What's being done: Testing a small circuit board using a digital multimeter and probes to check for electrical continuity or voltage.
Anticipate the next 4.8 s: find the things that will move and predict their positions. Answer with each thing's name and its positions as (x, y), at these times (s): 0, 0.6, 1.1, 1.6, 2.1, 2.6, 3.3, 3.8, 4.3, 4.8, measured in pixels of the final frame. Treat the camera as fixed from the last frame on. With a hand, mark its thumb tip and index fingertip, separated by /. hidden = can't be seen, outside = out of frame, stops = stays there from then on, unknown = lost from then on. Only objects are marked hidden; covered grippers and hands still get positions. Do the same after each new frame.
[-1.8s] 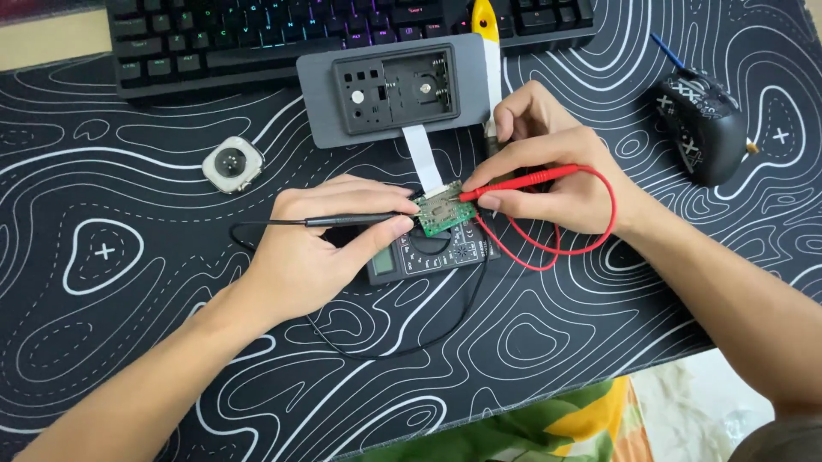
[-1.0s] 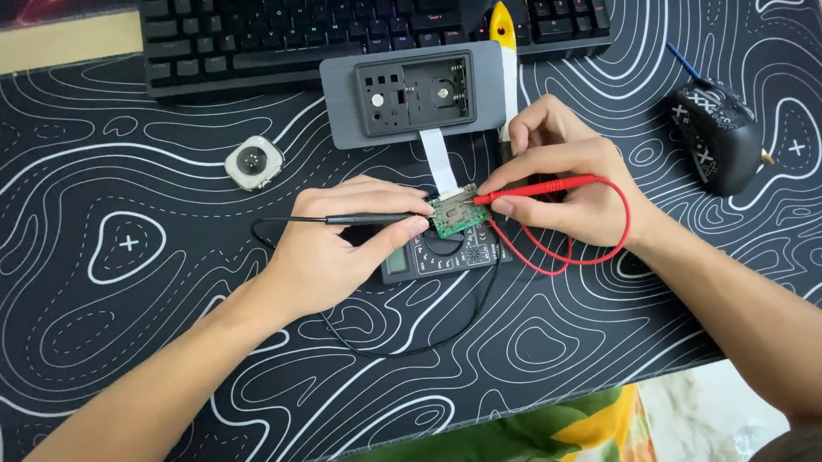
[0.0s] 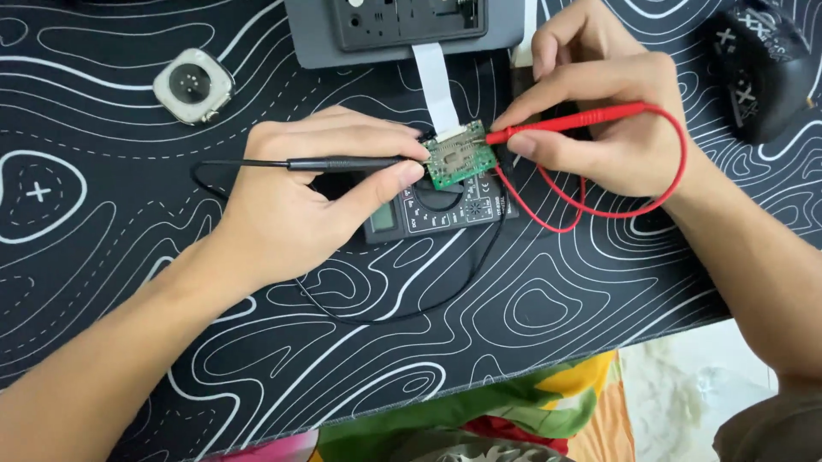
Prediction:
right hand: (506, 135)/(499, 116) (498, 133)/(497, 119) (511, 134)/(524, 119) (510, 128)/(510, 118) (521, 119)/(516, 109) (504, 140)/(497, 125) (516, 137)/(510, 119) (517, 131)/(511, 119) (514, 130)/(511, 117) (512, 137)/(508, 127)

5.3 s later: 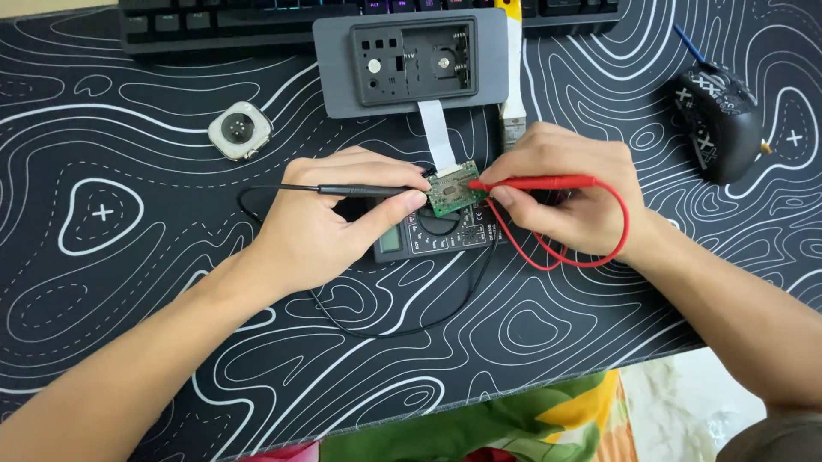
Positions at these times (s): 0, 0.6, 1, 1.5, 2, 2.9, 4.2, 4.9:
red multimeter probe: (533, 182) (537, 186) (535, 178) (538, 177) (553, 152) (534, 142) (517, 162) (535, 150)
right hand: (492, 191)/(483, 180) (495, 188)/(490, 182) (495, 181)/(487, 176) (497, 182)/(491, 174) (512, 157)/(509, 150) (497, 148)/(494, 150) (484, 167)/(477, 160) (498, 150)/(495, 148)

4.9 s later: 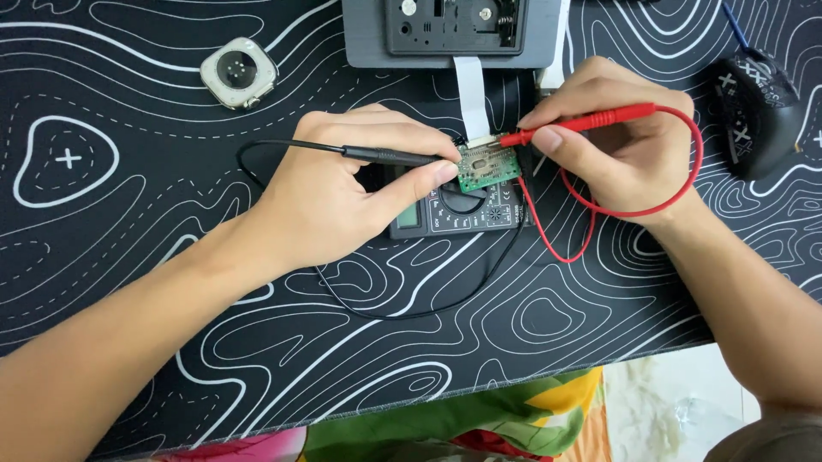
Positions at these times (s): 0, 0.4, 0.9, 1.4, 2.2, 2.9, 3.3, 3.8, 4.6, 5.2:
red multimeter probe: (575, 124) (564, 132) (556, 132) (561, 127) (571, 129) (559, 135) (562, 137) (566, 136) (559, 142) (560, 143)
black multimeter probe: (397, 158) (398, 157) (398, 157) (398, 157) (394, 157) (393, 157) (393, 157) (394, 159) (414, 211) (424, 214)
left hand: (451, 167)/(458, 162) (451, 167)/(458, 162) (451, 167)/(458, 162) (450, 169)/(458, 163) (449, 170)/(459, 159) (447, 168)/(457, 158) (446, 169)/(456, 152) (448, 170)/(457, 154) (458, 189)/(463, 170) (465, 195)/(460, 162)
right hand: (534, 122)/(529, 120) (524, 137)/(519, 116) (518, 141)/(520, 124) (520, 140)/(525, 111) (529, 131)/(528, 122) (515, 147)/(517, 129) (517, 147)/(518, 137) (524, 141)/(523, 131) (516, 149)/(517, 135) (518, 148)/(518, 138)

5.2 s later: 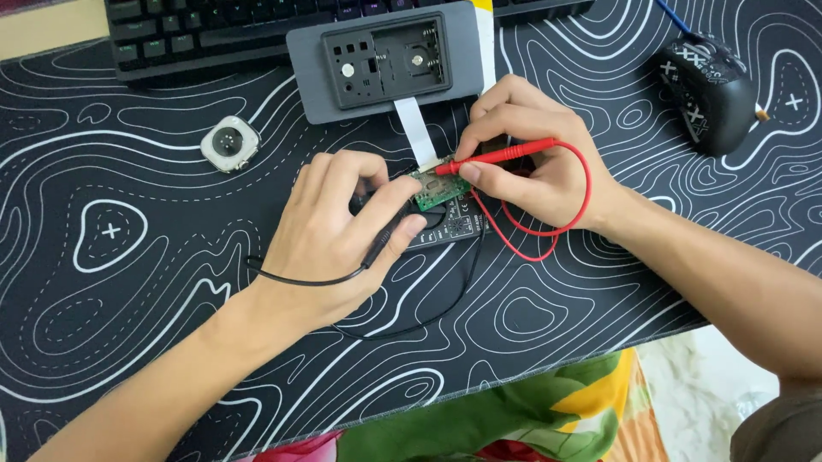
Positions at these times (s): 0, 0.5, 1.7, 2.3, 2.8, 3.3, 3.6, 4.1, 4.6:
black multimeter probe: (384, 236) (363, 213) (350, 191) (347, 187) (348, 187) (348, 186) (347, 187) (349, 189) (357, 185)
left hand: (417, 215)/(409, 187) (404, 202)/(395, 199) (394, 186)/(395, 190) (391, 184)/(393, 191) (393, 183)/(394, 190) (390, 183)/(394, 190) (390, 183)/(392, 193) (396, 182)/(395, 188) (398, 186)/(398, 186)

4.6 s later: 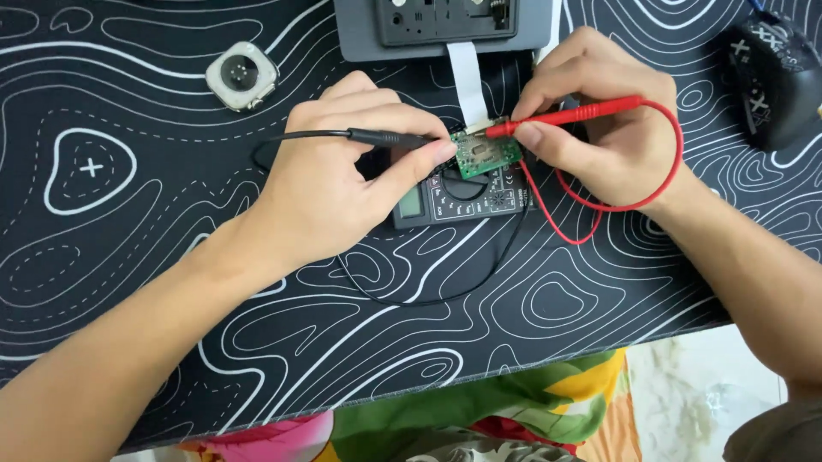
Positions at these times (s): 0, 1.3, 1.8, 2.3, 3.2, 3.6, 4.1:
red multimeter probe: (563, 117) (566, 118) (566, 117) (561, 119) (585, 109) stops
right hand: (514, 121)/(519, 115) (519, 128)/(520, 119) (520, 126)/(521, 121) (516, 126)/(516, 120) (536, 119)/(540, 114) stops

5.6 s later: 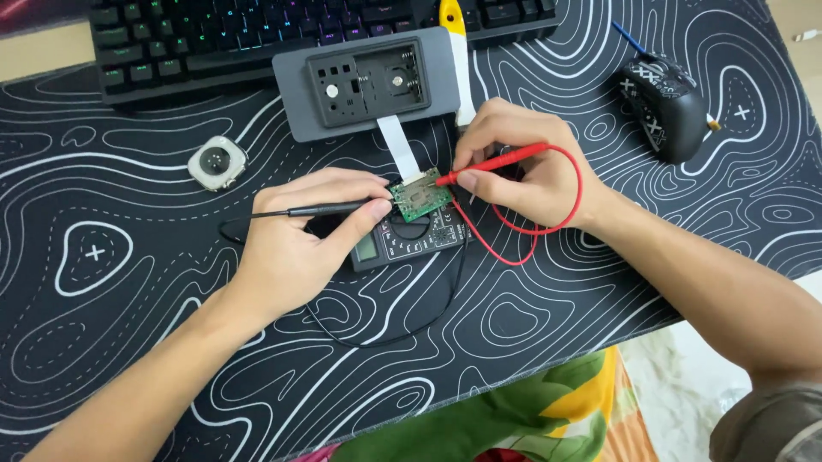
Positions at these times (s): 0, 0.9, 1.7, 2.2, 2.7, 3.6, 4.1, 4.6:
red multimeter probe: (492, 164) (494, 167) (494, 172) (495, 172) (496, 174) (481, 167) (477, 154) (488, 173)
right hand: (458, 175)/(460, 172) (455, 173)/(445, 176) (452, 178)/(442, 178) (452, 178)/(444, 179) (455, 178)/(446, 177) (441, 185)/(429, 180) (435, 170)/(425, 172) (440, 183)/(431, 180)

